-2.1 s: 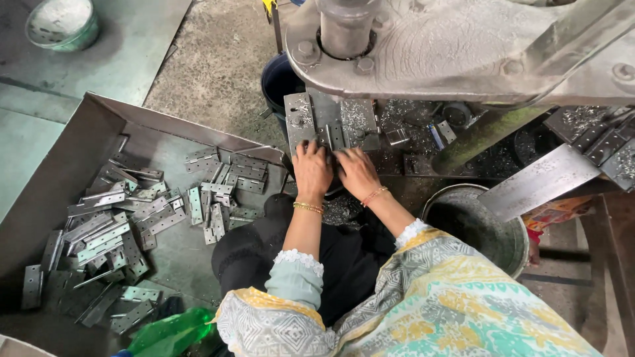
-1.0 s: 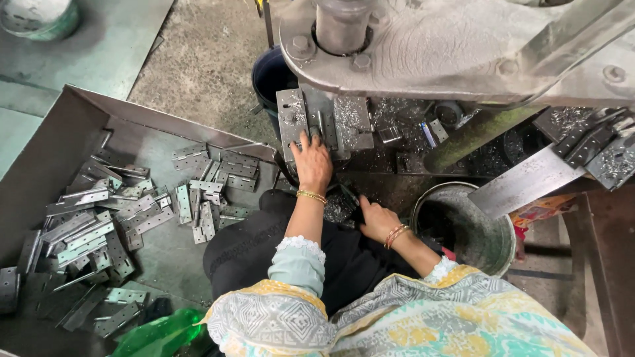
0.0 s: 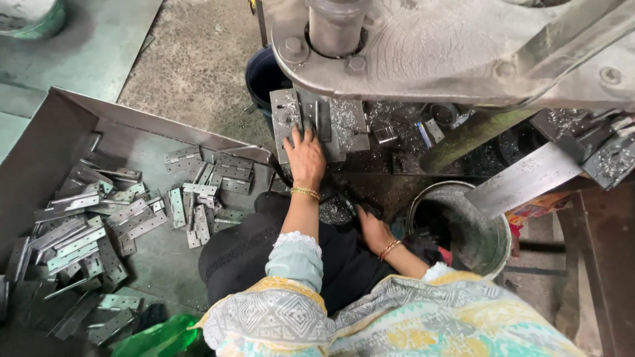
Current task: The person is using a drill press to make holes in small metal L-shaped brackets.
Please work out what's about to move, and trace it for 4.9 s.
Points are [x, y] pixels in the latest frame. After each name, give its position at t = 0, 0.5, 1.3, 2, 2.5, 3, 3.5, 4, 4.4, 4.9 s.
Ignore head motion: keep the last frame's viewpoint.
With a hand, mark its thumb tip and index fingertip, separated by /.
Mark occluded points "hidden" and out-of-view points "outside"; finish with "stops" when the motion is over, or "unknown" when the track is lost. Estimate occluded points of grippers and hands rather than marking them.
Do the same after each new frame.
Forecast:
steel hinge bracket with holes: [317, 119] [315, 114] [317, 105] stops
small stack of steel hinge brackets: hidden hidden hidden hidden hidden [217, 196] [230, 195] [216, 184] [304, 144] [318, 140]
left hand: [315, 142]/[312, 135] [312, 139]/[309, 131] [315, 144]/[311, 127] [319, 137]/[311, 121] [260, 143]/[252, 128] [229, 204]/[237, 193] [232, 199]/[240, 187] [213, 185]/[196, 168] [298, 141]/[285, 121] [326, 161]/[319, 152]

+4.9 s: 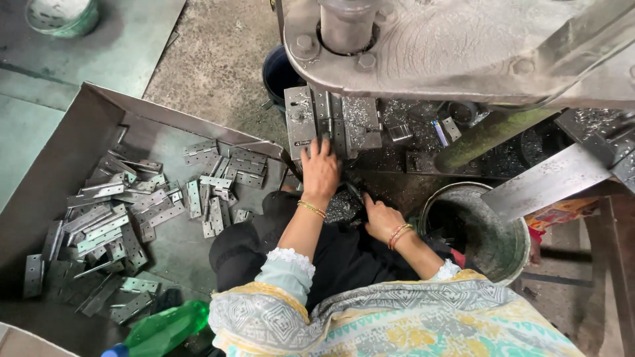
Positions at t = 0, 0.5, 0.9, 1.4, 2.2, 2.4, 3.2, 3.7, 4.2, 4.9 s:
small stack of steel hinge brackets: [329, 139] [329, 131] [328, 128] [329, 125] [327, 127] [326, 127] [326, 122] [327, 118] [329, 117] [326, 110]
left hand: [337, 159]/[330, 151] [331, 152]/[327, 151] [330, 153]/[327, 151] [329, 153]/[327, 151] [331, 155]/[328, 154] [331, 156]/[327, 154] [329, 147]/[326, 148] [329, 146]/[326, 145] [329, 142]/[325, 140] [328, 143]/[324, 137]

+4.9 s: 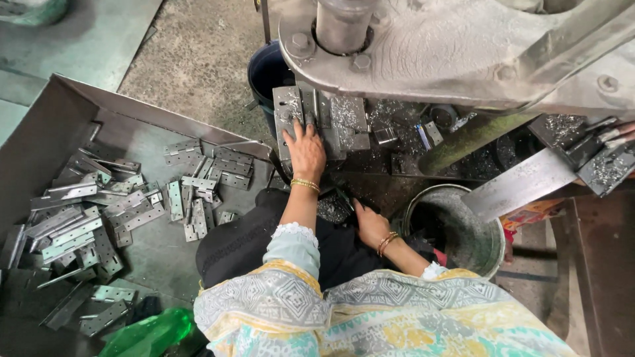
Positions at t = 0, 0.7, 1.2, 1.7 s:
left hand: [318, 143]/[313, 137] [318, 141]/[311, 127] stops

